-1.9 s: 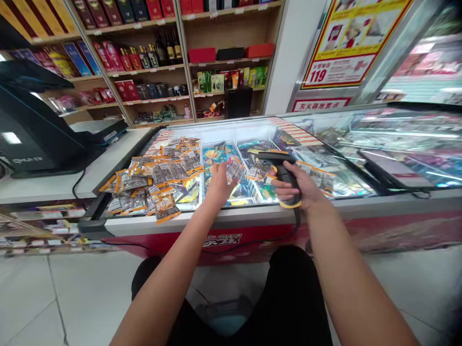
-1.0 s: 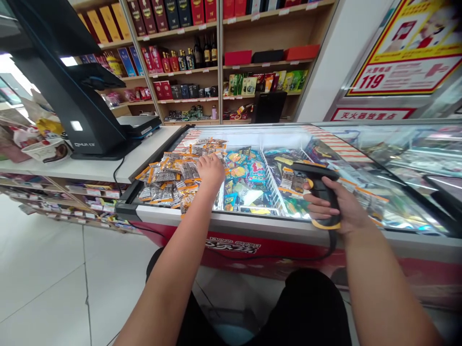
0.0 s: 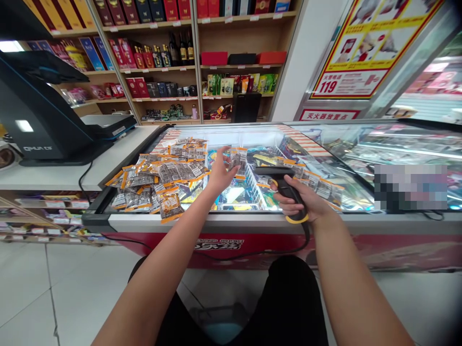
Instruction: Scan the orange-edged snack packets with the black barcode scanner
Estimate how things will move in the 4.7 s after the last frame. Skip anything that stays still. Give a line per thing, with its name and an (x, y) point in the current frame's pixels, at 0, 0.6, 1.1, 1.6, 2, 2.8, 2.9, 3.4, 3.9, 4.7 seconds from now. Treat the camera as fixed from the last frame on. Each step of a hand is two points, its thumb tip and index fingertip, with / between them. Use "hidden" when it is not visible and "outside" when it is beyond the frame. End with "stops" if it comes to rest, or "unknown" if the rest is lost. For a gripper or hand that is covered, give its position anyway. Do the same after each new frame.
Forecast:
orange-edged snack packet: (235, 160) (255, 174) (254, 174) (237, 179) (236, 171) (227, 161) (227, 162) (236, 170) (248, 171) (248, 171)
left hand: (234, 166)/(229, 148) (254, 188)/(254, 179) (226, 180)/(225, 172) (245, 183)/(234, 174) (232, 176)/(228, 172) (226, 167)/(221, 166) (225, 166)/(221, 166) (231, 175)/(230, 169) (215, 173)/(214, 165) unknown

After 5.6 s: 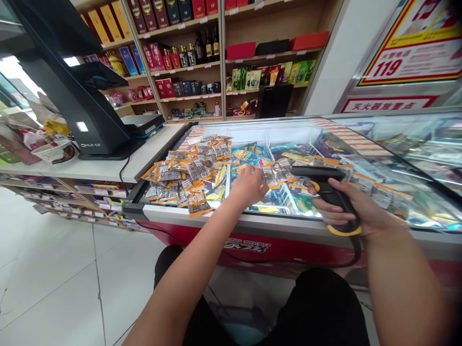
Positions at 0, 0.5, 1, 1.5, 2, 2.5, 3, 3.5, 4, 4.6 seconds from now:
orange-edged snack packet: hidden (203, 175) (234, 156) (253, 162) (249, 173) (271, 175) (274, 176) (274, 176) (274, 176) hidden
orange-edged snack packet: hidden hidden hidden hidden hidden hidden (224, 169) (246, 163) (254, 163) (269, 177)
left hand: (265, 184)/(263, 178) (214, 184)/(218, 177) (239, 153)/(238, 151) (248, 154)/(246, 149) (248, 175)/(241, 152) (269, 182)/(271, 177) (246, 174)/(249, 165) (241, 174)/(239, 163) (257, 179)/(247, 168) (270, 193)/(267, 176)
right hand: (320, 179)/(320, 195) (322, 180)/(315, 194) (320, 180)/(316, 196) (327, 184)/(319, 200) (325, 182)/(314, 196) (321, 181)/(314, 196) (320, 181)/(315, 195) (321, 182)/(314, 196) (331, 178)/(321, 194) (330, 178)/(320, 191)

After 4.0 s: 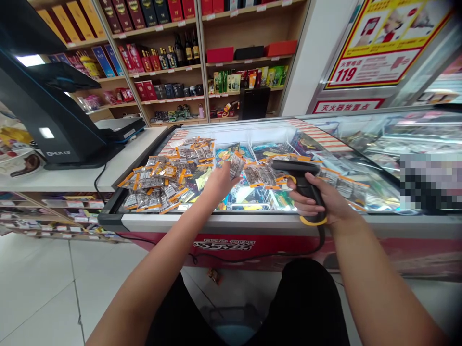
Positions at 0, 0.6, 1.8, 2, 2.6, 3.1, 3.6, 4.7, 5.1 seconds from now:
orange-edged snack packet: (235, 163) (250, 177) hidden hidden hidden hidden hidden hidden hidden
orange-edged snack packet: hidden hidden (201, 152) (205, 153) (239, 156) (246, 161) (252, 173) stops
left hand: (240, 179)/(230, 169) (252, 192)/(248, 176) (212, 158)/(208, 156) (215, 165)/(212, 160) (241, 167)/(237, 158) (244, 173)/(246, 158) (251, 186)/(251, 172) (224, 153)/(230, 149) (226, 156)/(233, 150)

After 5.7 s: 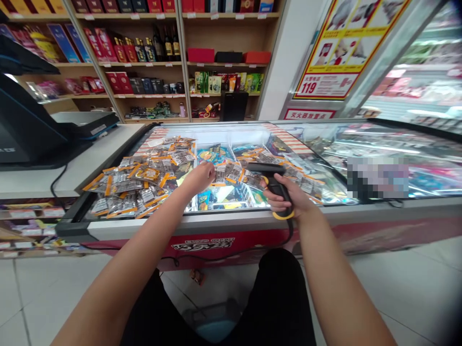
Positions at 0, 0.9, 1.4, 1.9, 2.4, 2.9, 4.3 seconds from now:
black barcode scanner: (275, 185) (276, 185) (276, 184) (271, 180) (249, 176) (250, 174) (275, 144)
orange-edged snack packet: hidden (188, 159) (197, 166) (205, 158) (201, 154) (201, 153) (221, 170)
left hand: (214, 174)/(215, 175) (205, 169)/(204, 160) (202, 170)/(199, 167) (205, 159)/(201, 158) (203, 153)/(199, 153) (203, 153)/(199, 153) (195, 159)/(193, 153)
right hand: (272, 176)/(266, 187) (271, 175)/(267, 188) (271, 175)/(267, 187) (265, 172)/(263, 181) (239, 168)/(244, 179) (239, 167)/(244, 178) (280, 139)/(271, 141)

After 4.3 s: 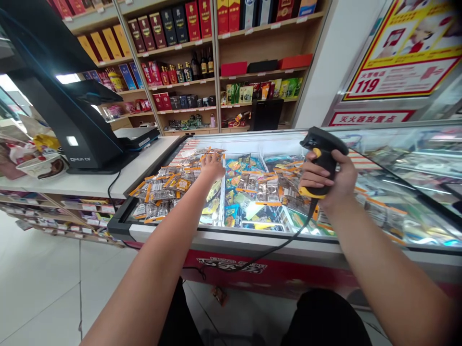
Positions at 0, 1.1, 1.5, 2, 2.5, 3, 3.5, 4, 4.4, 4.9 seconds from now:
black barcode scanner: (323, 160) (297, 175) (295, 176) (298, 175) (295, 175) (305, 169) (302, 171) (290, 188) stops
orange-edged snack packet: (213, 157) (242, 158) (245, 161) (240, 171) (262, 183) hidden hidden hidden hidden hidden
orange-edged snack packet: hidden hidden hidden hidden (216, 155) (220, 154) (240, 153) (233, 174) (248, 175) (248, 177)
left hand: (223, 170)/(222, 164) (235, 161)/(235, 155) (239, 165)/(237, 157) (237, 167)/(234, 159) (271, 185)/(257, 170) (237, 161)/(227, 160) (229, 147)/(233, 142) (228, 161)/(236, 161) (244, 178)/(252, 164) (244, 180)/(252, 165)
right hand: (331, 154)/(317, 156) (294, 165)/(287, 178) (293, 165)/(285, 178) (293, 165)/(286, 177) (292, 165)/(290, 180) (304, 157)/(291, 172) (299, 158)/(289, 173) (283, 180)/(284, 196) (286, 176)/(287, 191) (286, 176)/(282, 190)

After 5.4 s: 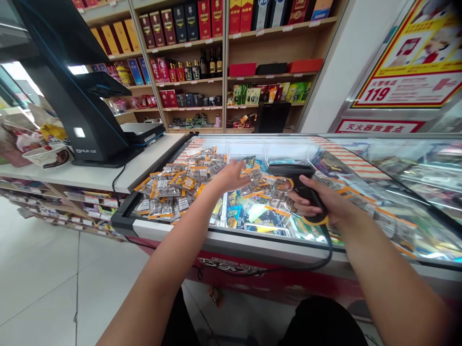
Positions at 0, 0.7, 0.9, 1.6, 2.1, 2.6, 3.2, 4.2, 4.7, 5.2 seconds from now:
orange-edged snack packet: (251, 176) (262, 177) (263, 180) hidden hidden hidden hidden hidden hidden hidden
orange-edged snack packet: hidden (216, 166) (215, 164) (232, 172) (233, 159) (234, 160) (251, 177) (270, 181) (267, 177) (267, 177)
left hand: (248, 181)/(247, 172) (258, 176)/(251, 160) (231, 168)/(223, 164) (239, 173)/(231, 172) (233, 153)/(227, 150) (234, 150)/(226, 150) (245, 169)/(238, 157) (276, 195)/(270, 179) unknown
right hand: (295, 175)/(305, 198) (298, 176)/(305, 197) (297, 176)/(304, 198) (295, 178)/(298, 195) (289, 180)/(292, 195) (293, 179)/(287, 194) (294, 174)/(296, 192) (301, 166)/(294, 182) (303, 167)/(292, 182) (306, 169)/(294, 183)

